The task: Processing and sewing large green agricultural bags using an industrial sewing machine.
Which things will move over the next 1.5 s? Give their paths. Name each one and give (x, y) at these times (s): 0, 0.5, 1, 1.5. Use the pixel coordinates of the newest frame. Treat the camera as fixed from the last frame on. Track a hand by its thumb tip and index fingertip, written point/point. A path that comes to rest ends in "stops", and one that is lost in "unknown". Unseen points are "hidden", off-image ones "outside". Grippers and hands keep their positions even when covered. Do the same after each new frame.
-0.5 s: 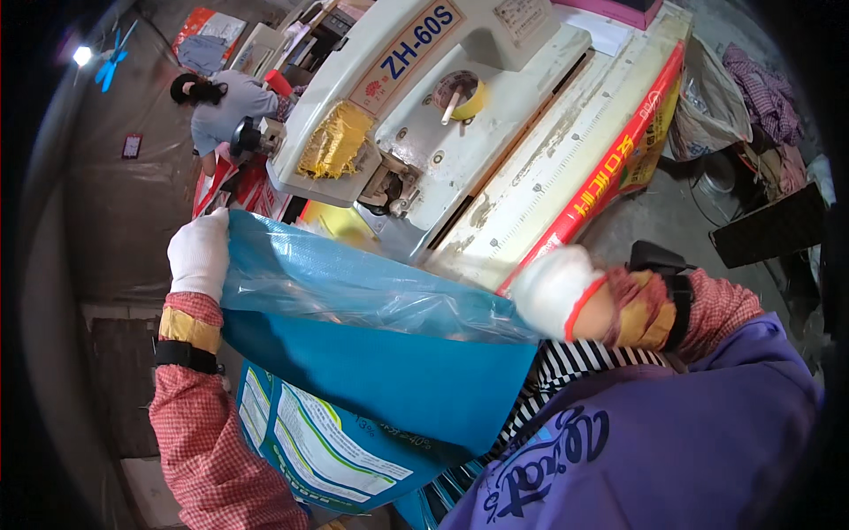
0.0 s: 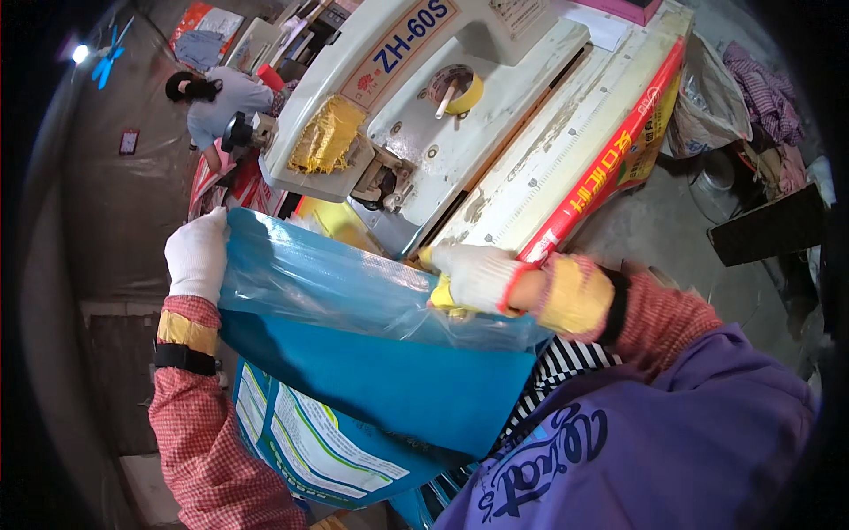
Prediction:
teal woven bag with clear liner: (371, 355) (393, 404) (439, 334) (431, 321)
left hand: (220, 228)/(218, 225) (289, 215)/(287, 213) (357, 217)/(361, 204) (354, 210)/(356, 204)
right hand: (443, 294)/(431, 272) (396, 357)/(390, 344) (530, 279)/(533, 305) (514, 320)/(517, 308)

